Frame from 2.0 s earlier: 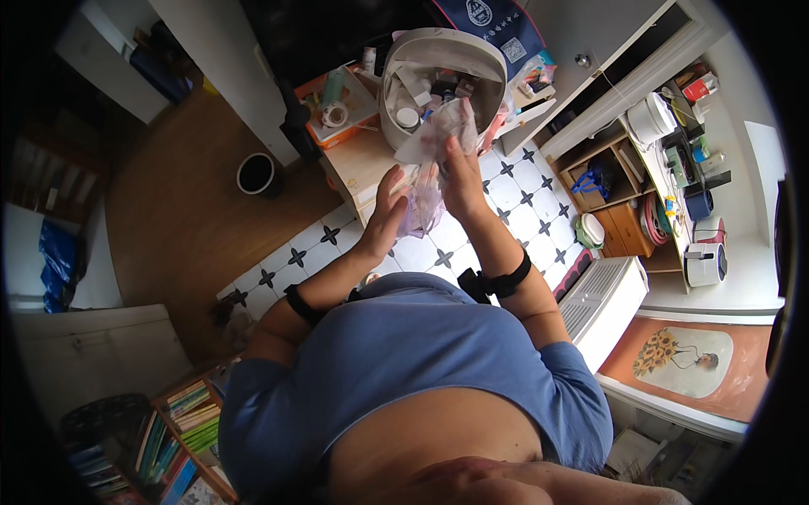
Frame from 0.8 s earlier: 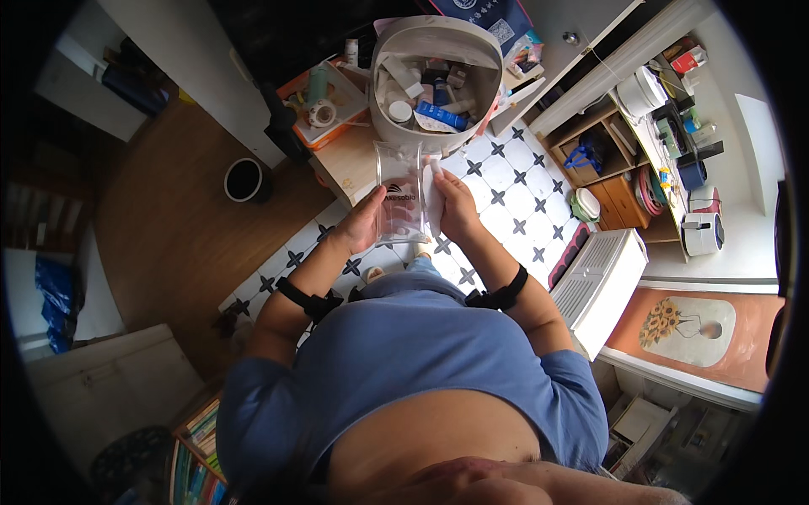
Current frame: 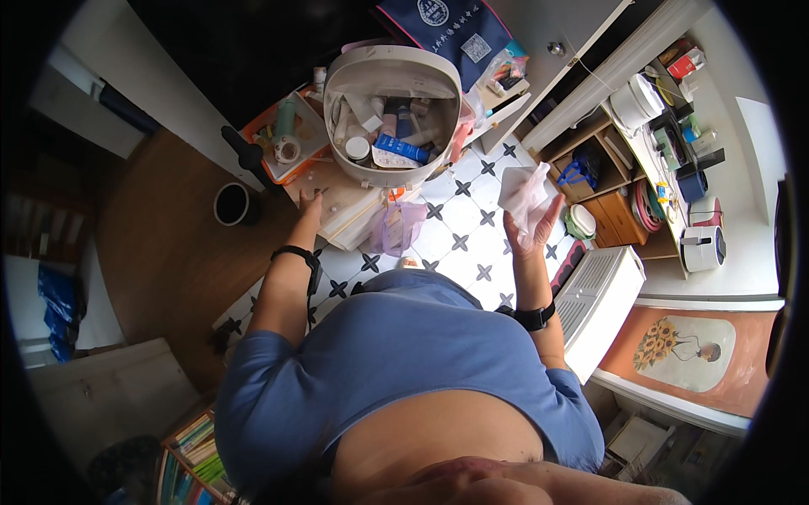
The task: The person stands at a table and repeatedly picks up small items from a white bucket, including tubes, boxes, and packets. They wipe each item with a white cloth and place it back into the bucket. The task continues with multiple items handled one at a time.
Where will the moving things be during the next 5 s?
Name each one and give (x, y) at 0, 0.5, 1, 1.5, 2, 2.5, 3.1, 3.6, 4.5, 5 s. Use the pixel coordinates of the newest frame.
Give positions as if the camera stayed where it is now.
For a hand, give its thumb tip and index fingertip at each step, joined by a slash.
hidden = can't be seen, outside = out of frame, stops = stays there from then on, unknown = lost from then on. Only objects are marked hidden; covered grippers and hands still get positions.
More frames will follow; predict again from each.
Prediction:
white cloth: (527, 196) (514, 192) (528, 192) (511, 145) (436, 171) (427, 187) (414, 179) (418, 169) (440, 177) (399, 182)
silver box with blue stripe: (364, 114) (364, 114) (373, 108) (396, 132) (390, 165) (411, 201) (400, 159) (408, 150) (407, 167) (396, 132)
left hand: (319, 192)/(303, 188) (360, 151)/(362, 136) (362, 121)/(372, 112) (379, 149)/(366, 119) (354, 165)/(349, 138) (376, 171)/(388, 146) (406, 215)/(409, 203) (393, 213)/(400, 200) (385, 211)/(368, 179) (380, 183)/(358, 161)
right hand: (560, 197)/(535, 173) (542, 179)/(516, 167) (561, 181)/(532, 165) (522, 162)/(511, 117) (433, 178)/(412, 157) (427, 157)/(390, 167) (429, 131)/(394, 130) (455, 128)/(425, 114) (456, 130)/(422, 112) (422, 145)/(371, 141)

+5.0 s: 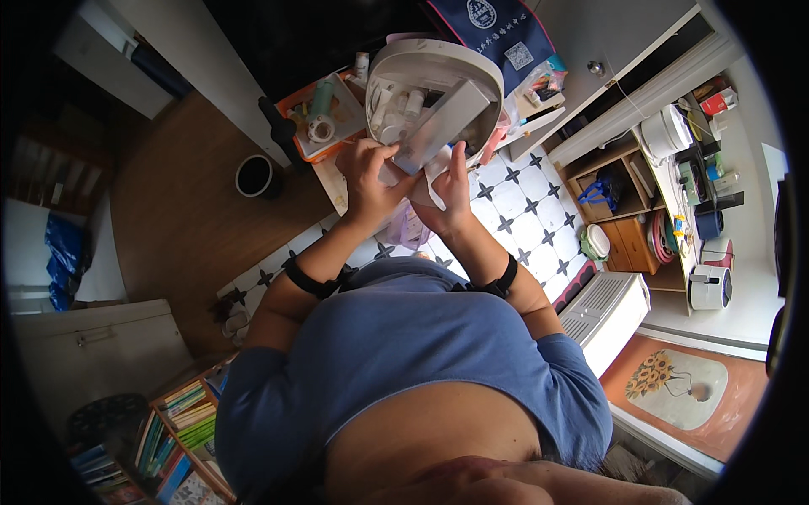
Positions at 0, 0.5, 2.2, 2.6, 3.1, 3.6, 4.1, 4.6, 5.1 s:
white cloth: (435, 175) (435, 190) (451, 150) (410, 188) (414, 169) (397, 192) (504, 221) (527, 233) (530, 209)
silver box with blue stripe: (440, 126) (431, 150) (425, 173) (390, 137) (345, 137) (348, 153) (328, 194) (331, 181) (335, 180)
left hand: (415, 174)/(398, 149) (420, 195)/(412, 153) (415, 198)/(414, 163) (397, 179)/(365, 135) (366, 163)/(342, 130) (335, 167)/(351, 157) (335, 203)/(320, 193) (340, 191)/(329, 187) (399, 152)/(387, 124)
right hand: (463, 143)/(413, 132) (461, 145)/(453, 119) (454, 146)/(422, 143) (428, 157)/(394, 157) (450, 151)/(416, 139) (437, 165)/(414, 158) (511, 198)/(513, 195) (549, 221)/(552, 238) (562, 211)/(542, 202)

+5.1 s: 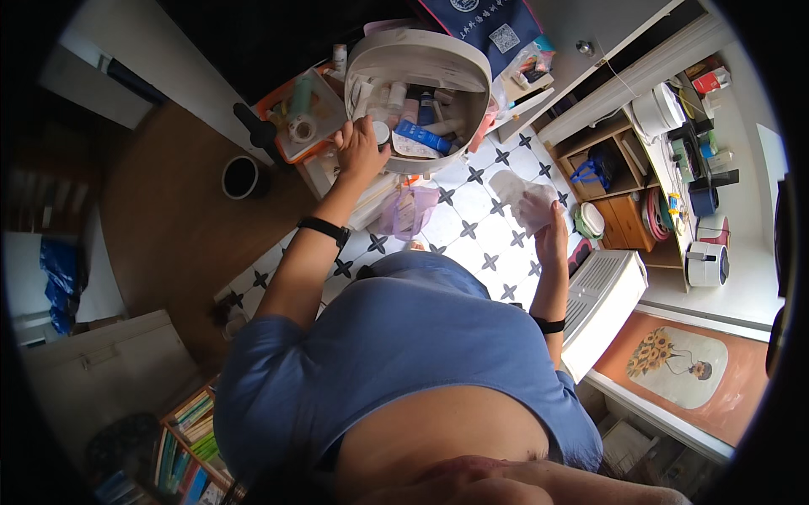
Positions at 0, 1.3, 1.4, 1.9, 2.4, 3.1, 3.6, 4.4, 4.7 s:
white cloth: (523, 199) (425, 213) (425, 214) (433, 193) (445, 180) (450, 171) (431, 174) (430, 189) (467, 178)
small brown jar: (379, 135) hidden hidden (414, 200) (422, 172) (434, 176) (415, 162) (411, 196) (415, 196)
white jar lid: (379, 131) hidden hidden (423, 202) (432, 175) (445, 178) hidden hidden (476, 178)
left hand: (384, 147)/(369, 119) (431, 236)/(409, 152) (433, 241)/(411, 156) (429, 220)/(398, 155) (423, 198)/(411, 155) (436, 198)/(427, 157) (420, 186)/(414, 149) (419, 218)/(422, 167) (408, 231)/(416, 169)
right hand: (557, 201)/(535, 192) (423, 217)/(413, 184) (418, 221)/(411, 187) (444, 167)/(424, 165) (454, 145)/(430, 147) (460, 133)/(439, 140) (430, 154)/(427, 137) (421, 196)/(428, 149) (520, 157)/(471, 123)

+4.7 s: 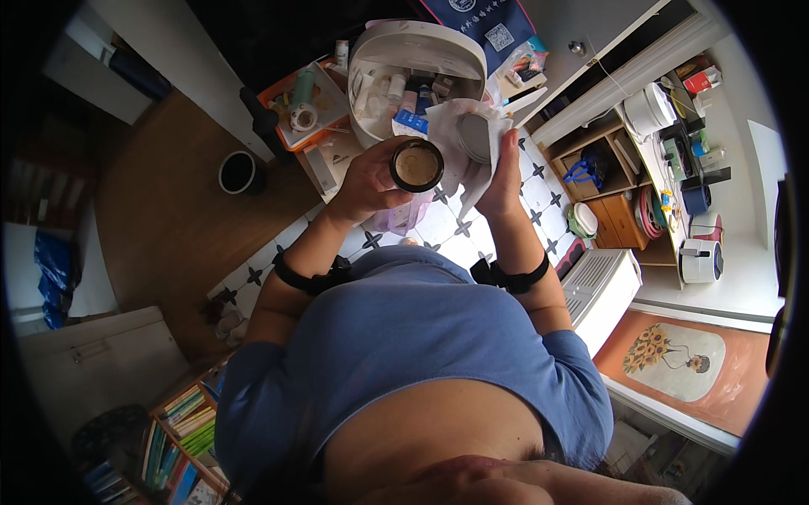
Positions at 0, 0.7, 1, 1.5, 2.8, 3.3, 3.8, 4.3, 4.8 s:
white cloth: (465, 149) (448, 162) (414, 163) (418, 161) (405, 154) (417, 160) (423, 167) (432, 165) (426, 171)
small brown jar: (416, 165) (412, 167) (397, 175) (406, 182) (388, 162) (401, 164) (409, 163) (416, 171) (400, 154)
white jar lid: (474, 136) (446, 152) hidden hidden hidden hidden hidden hidden (411, 144)
left hand: (409, 198)/(417, 141) (405, 200)/(408, 138) (404, 201)/(412, 146) (396, 171)/(422, 160) (415, 175)/(388, 137) (411, 187)/(411, 175) (412, 188)/(418, 142) (411, 187)/(419, 168) (408, 173)/(394, 137)
right hand: (514, 126)/(468, 100) (457, 181)/(442, 120) (417, 203)/(408, 136) (420, 193)/(409, 136) (402, 150)/(404, 131) (412, 149)/(405, 135) (423, 170)/(417, 139) (446, 136)/(414, 144) (431, 138)/(409, 126)

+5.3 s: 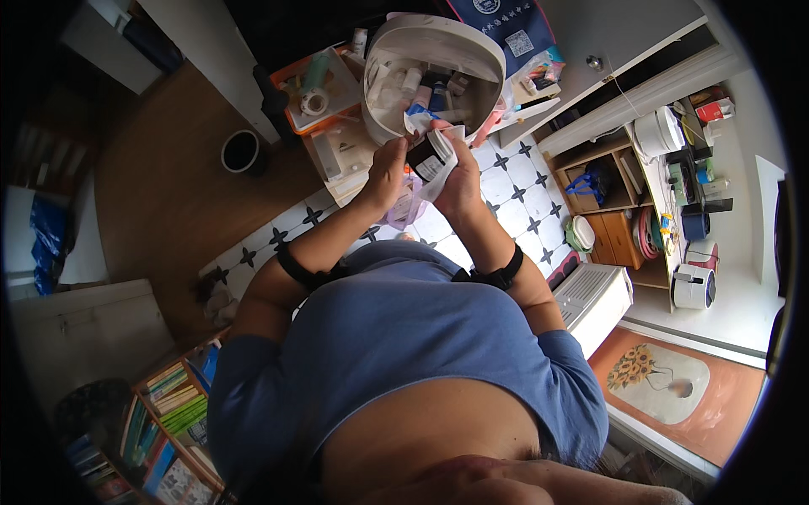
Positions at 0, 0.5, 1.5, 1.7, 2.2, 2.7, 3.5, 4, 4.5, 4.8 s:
white cloth: (441, 172) (449, 153) (538, 199) (555, 212) (558, 214) (563, 224) (549, 227) (544, 246) (559, 285) (556, 268)
small brown jar: (425, 158) (428, 168) (343, 140) (341, 133) hidden hidden hidden hidden hidden hidden
white jar lid: (439, 146) (440, 159) (344, 136) (342, 130) hidden hidden hidden hidden hidden hidden
clear plastic cap: hidden hidden hidden hidden hidden (362, 97) (390, 99) (379, 202) hidden hidden
left hand: (403, 141)/(418, 136) (434, 185)/(427, 145) (349, 148)/(341, 125) (347, 141)/(340, 116) (346, 95)/(340, 80) (369, 94)/(367, 84) (368, 100)/(389, 92) (371, 191)/(378, 196) (393, 185)/(382, 194) (375, 186)/(374, 192)
right hand: (449, 132)/(432, 123) (447, 140)/(442, 130) (561, 190)/(539, 166) (577, 204)/(560, 179) (582, 210)/(567, 184) (576, 209)/(571, 183) (572, 225)/(561, 204) (567, 241)/(556, 221) (581, 286)/(575, 265) (579, 270)/(571, 250)

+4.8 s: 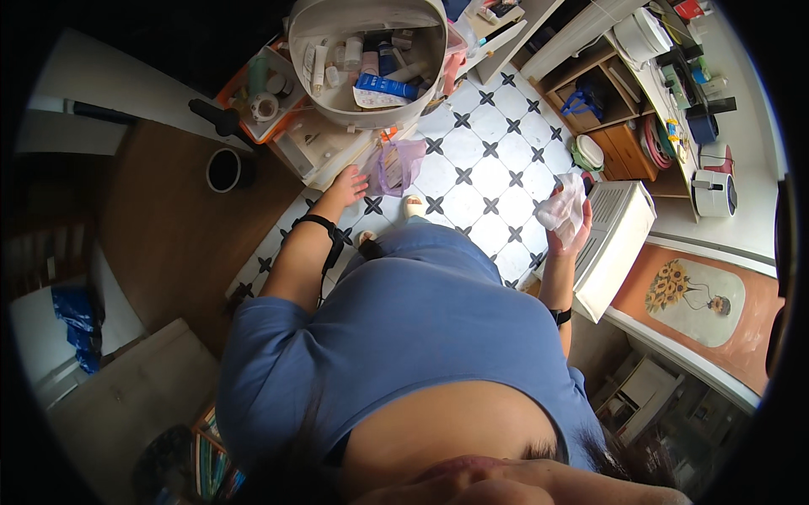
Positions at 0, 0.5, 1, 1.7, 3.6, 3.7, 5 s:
white cloth: (562, 208) (544, 173) (570, 175) (532, 122) (384, 126) (371, 131) (381, 153)
silver bottle: (353, 53) (353, 53) (353, 56) (335, 69) hidden hidden (378, 171)
left hand: (356, 165)/(359, 170) (363, 155)/(364, 155) (358, 66)/(343, 56) (325, 97)/(337, 88) (367, 132)/(400, 129) (366, 132)/(399, 129) (346, 155)/(346, 138)
right hand: (588, 205)/(575, 185) (571, 165)/(552, 145) (585, 169)/(582, 146) (558, 112)/(537, 89) (389, 155)/(368, 95) (369, 170)/(356, 106) (384, 144)/(363, 173)

